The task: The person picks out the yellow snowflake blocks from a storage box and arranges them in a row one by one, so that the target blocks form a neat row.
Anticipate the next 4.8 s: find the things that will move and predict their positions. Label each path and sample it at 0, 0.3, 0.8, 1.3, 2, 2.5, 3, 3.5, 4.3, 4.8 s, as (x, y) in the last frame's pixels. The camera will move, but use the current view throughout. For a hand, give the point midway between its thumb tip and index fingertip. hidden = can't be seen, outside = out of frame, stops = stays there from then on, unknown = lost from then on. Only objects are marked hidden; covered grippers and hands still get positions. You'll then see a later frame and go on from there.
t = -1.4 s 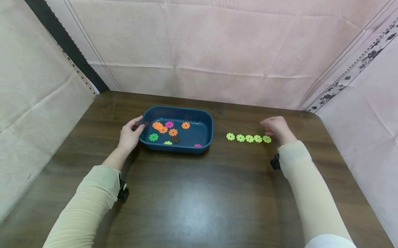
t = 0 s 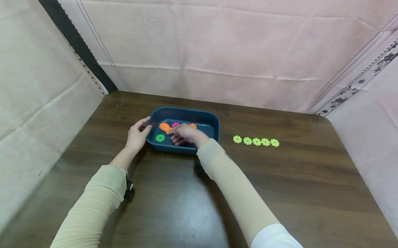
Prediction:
yellow snowflake block: (175, 140) (175, 139) (176, 138) (176, 138) (177, 138) (175, 132) (184, 122) (199, 118) (251, 114) (277, 123)
right hand: (168, 133) (171, 130) (174, 137) (175, 137) (175, 136) (175, 128) (184, 119) (200, 114) (250, 112) (277, 121)

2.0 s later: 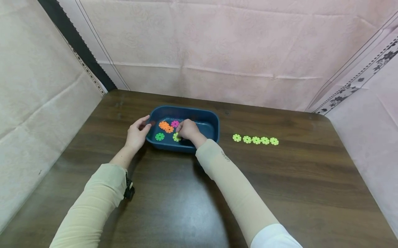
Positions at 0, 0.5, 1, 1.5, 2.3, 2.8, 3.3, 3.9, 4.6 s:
yellow snowflake block: (177, 137) (175, 130) (184, 121) (199, 116) (250, 112) (277, 122) (287, 139) (284, 143) (285, 142)
right hand: (175, 135) (174, 127) (183, 117) (199, 113) (250, 111) (276, 120) (288, 136) (283, 141) unknown

